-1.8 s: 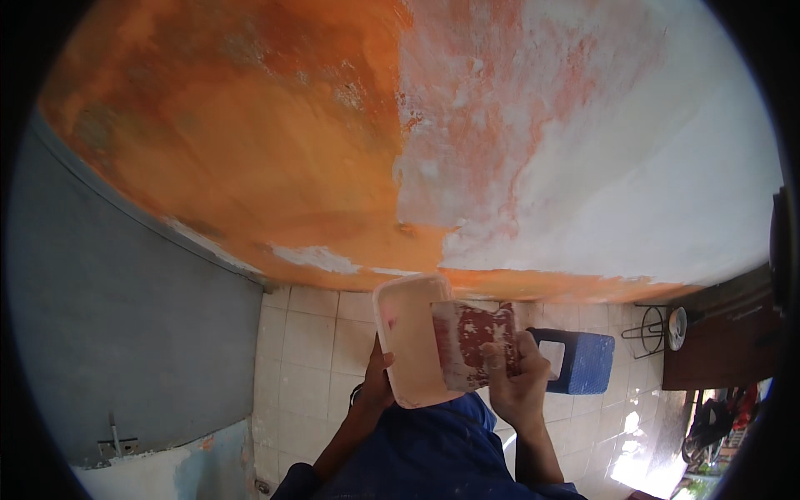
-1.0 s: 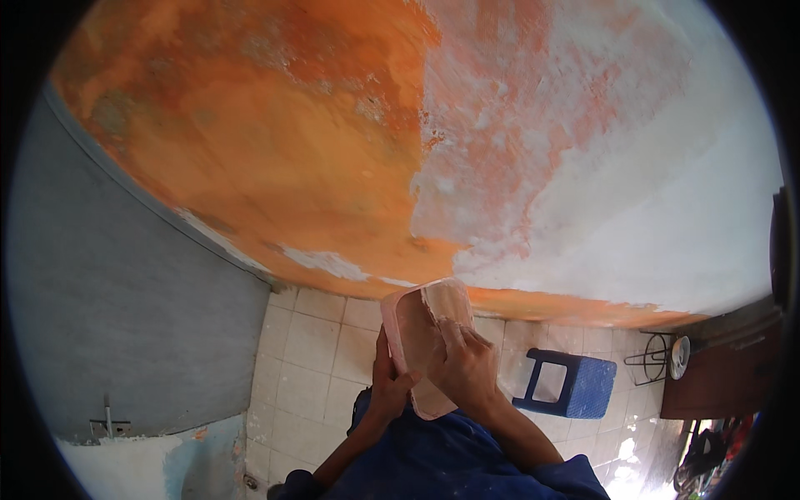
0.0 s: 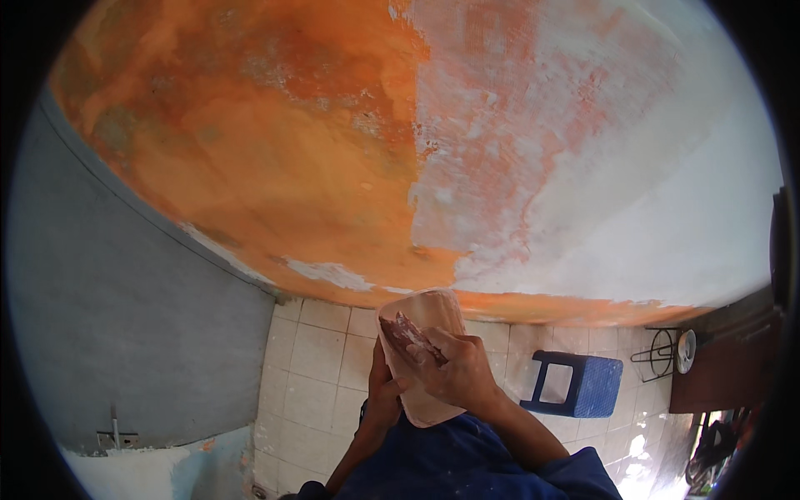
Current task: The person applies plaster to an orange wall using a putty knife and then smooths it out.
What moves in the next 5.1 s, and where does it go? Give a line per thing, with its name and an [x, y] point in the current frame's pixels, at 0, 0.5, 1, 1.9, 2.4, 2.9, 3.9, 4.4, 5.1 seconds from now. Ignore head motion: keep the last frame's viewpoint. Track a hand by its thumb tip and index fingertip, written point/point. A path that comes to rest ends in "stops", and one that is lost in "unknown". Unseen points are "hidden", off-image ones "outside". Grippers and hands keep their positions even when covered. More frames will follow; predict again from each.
pink plastic plaster tub: [425, 356] [421, 354] [421, 342] [426, 338] [408, 340] [367, 336] [358, 334] [359, 333] [335, 340]
red putty knife: [411, 344] [436, 348] [479, 331] [513, 302] hidden hidden [502, 85] outside [517, 60]
left hand: [411, 378]/[392, 325] [396, 378]/[389, 328] [396, 360]/[404, 328] [394, 347]/[416, 330] [371, 349]/[396, 332] [334, 350]/[359, 331] [322, 347]/[345, 323] [324, 348]/[348, 327] [302, 358]/[328, 335]
right hand: [418, 349]/[422, 342] [454, 345]/[452, 339] [501, 338]/[493, 322] [535, 336]/[533, 303] unknown

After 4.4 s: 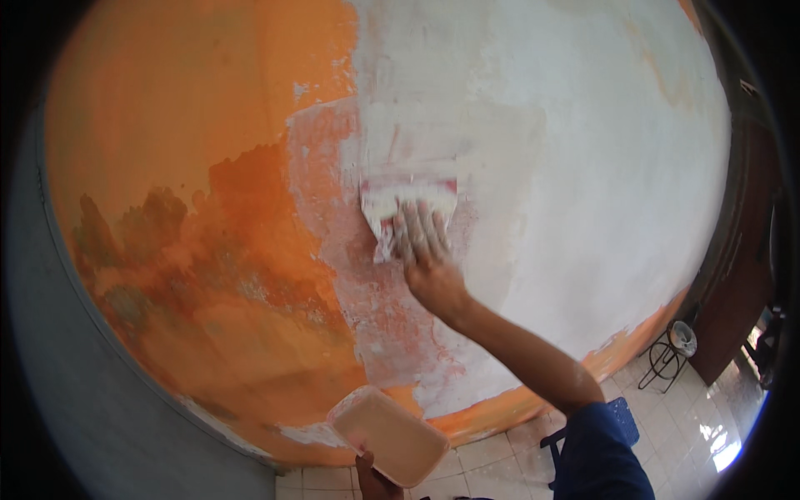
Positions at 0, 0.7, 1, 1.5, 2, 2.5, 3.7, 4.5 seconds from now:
pink plastic plaster tub: [388, 436] [372, 444] [366, 448] [372, 446] [374, 444] [376, 439] [366, 448] [362, 456]
red putty knife: [408, 214] [416, 244] [413, 261] [415, 283] [463, 158] [444, 151] [400, 340] [449, 242]
left hand: [366, 449]/[378, 439] [352, 458]/[365, 446] [347, 461]/[356, 448] [353, 461]/[362, 449] [358, 456]/[367, 446] [360, 451]/[369, 443] [354, 457]/[359, 448] [353, 465]/[361, 457]
right hand: [411, 255]/[404, 220] [420, 286]/[411, 257] [438, 298]/[419, 270] [417, 313]/[412, 287] [477, 203]/[461, 168] [469, 200]/[450, 163] [420, 354]/[400, 331] [485, 283]/[460, 252]

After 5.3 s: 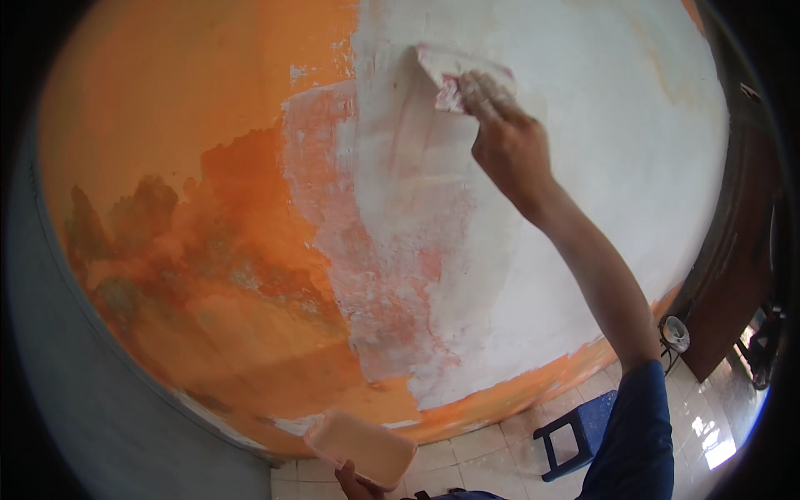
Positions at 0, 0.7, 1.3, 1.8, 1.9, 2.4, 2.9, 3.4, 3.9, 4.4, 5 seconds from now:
red putty knife: [462, 77] [437, 55] [434, 47] [401, 224] [429, 104] [413, 218] [437, 224] [400, 326] [394, 53] [371, 290] [455, 207]
right hand: [488, 145]/[461, 109] [450, 120]/[431, 80] [463, 105]/[437, 64] [453, 253]/[424, 228] [461, 155]/[437, 118] [421, 268]/[410, 234] [450, 273]/[439, 241] [412, 353]/[402, 332] [416, 104]/[388, 64] [390, 328]/[377, 301] [460, 250]/[452, 220]

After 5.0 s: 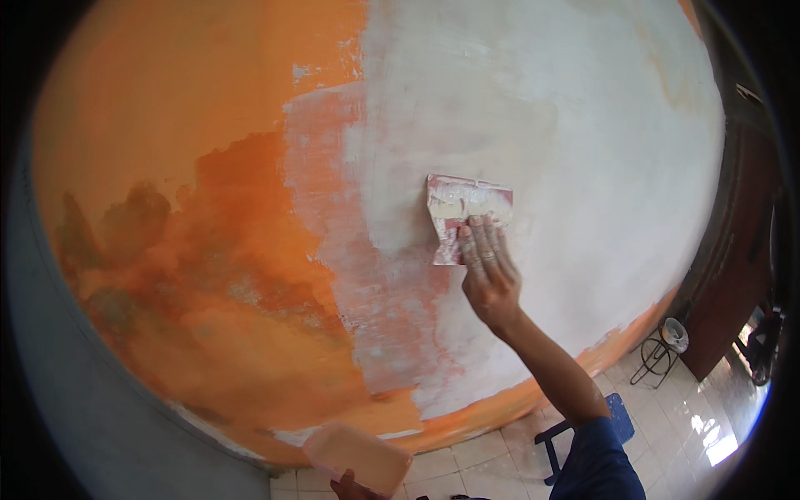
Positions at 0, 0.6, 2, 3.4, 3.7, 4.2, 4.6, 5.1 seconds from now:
pink plastic plaster tub: [358, 459] [370, 456] [374, 468] [383, 465] [407, 466] [448, 469] [450, 467] [454, 450]
red putty knife: [469, 215] [461, 264] [432, 340] [513, 393] [502, 428] [501, 439] [477, 436] [461, 429]
left hand: [353, 470]/[350, 463] [367, 468]/[363, 461] [369, 480]/[368, 472] [371, 484]/[365, 468] [396, 484]/[386, 466] [443, 489]/[426, 467] [445, 489]/[442, 461] [463, 472]/[419, 448]
right hand: [473, 259]/[467, 229] [488, 303]/[471, 274] [463, 360]/[446, 343] [527, 402]/[535, 387] [504, 456]/[499, 433] [524, 438]/[526, 429] [493, 443]/[494, 432] [475, 440]/[470, 430]

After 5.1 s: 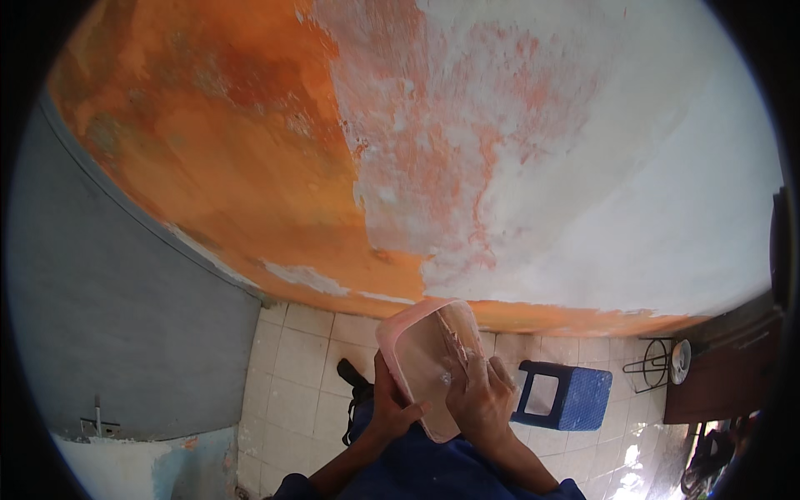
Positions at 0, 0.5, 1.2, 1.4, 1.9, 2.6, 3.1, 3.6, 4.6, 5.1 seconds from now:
pink plastic plaster tub: [432, 366] [429, 375] [427, 382] [429, 390] [421, 388] [419, 359] [404, 360] [380, 361] stops
red putty knife: [454, 346] [422, 381] [427, 381] [431, 385] [470, 381] [469, 350] [445, 368] [406, 372] [411, 372] [419, 360]
left hand: [429, 402]/[396, 342] [432, 405]/[393, 349] [416, 410]/[397, 353] [414, 419]/[400, 358] [396, 410]/[397, 364] [401, 372]/[406, 343] [393, 382]/[390, 337] [367, 388]/[362, 337] stops
right hand: [463, 369]/[463, 354] [443, 396]/[443, 392] [426, 391]/[434, 394] [433, 395]/[436, 391] [483, 377]/[479, 373] [478, 372]/[476, 349] [446, 382]/[452, 370] [415, 385]/[417, 378] [418, 388]/[417, 383] [423, 378]/[422, 372]

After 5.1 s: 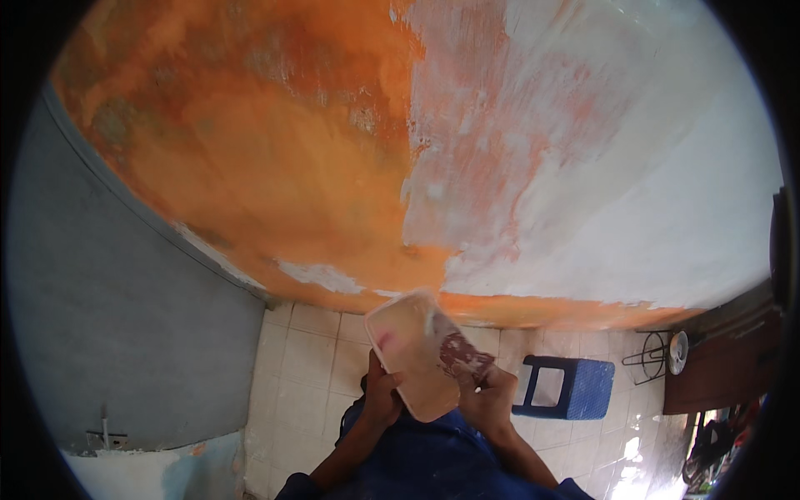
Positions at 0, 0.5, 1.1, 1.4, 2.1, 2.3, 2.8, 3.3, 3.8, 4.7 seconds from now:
pink plastic plaster tub: [414, 355] [405, 341] [432, 318] [452, 319] [413, 335] [405, 338] [399, 344] [390, 344] [382, 342] [372, 345]
red putty knife: [458, 347] [468, 331] [504, 288] [589, 245] [541, 145] [502, 204] [567, 127] [514, 204] [574, 129] [489, 256]
left hand: [400, 376]/[393, 334] [389, 353]/[392, 323] [413, 321]/[427, 305] [430, 319]/[444, 307] [392, 340]/[411, 321] [382, 345]/[401, 323] [379, 353]/[394, 325] [369, 351]/[386, 326] [363, 352]/[378, 327] [352, 358]/[370, 332]
right hand: [462, 364]/[460, 359] [481, 348]/[475, 338] [515, 309]/[515, 291] [598, 277]/[597, 259] [527, 185]/[531, 137] [503, 242]/[504, 205] [555, 172]/[564, 139] [519, 243]/[514, 217] [553, 173]/[559, 134] [489, 282]/[492, 265]

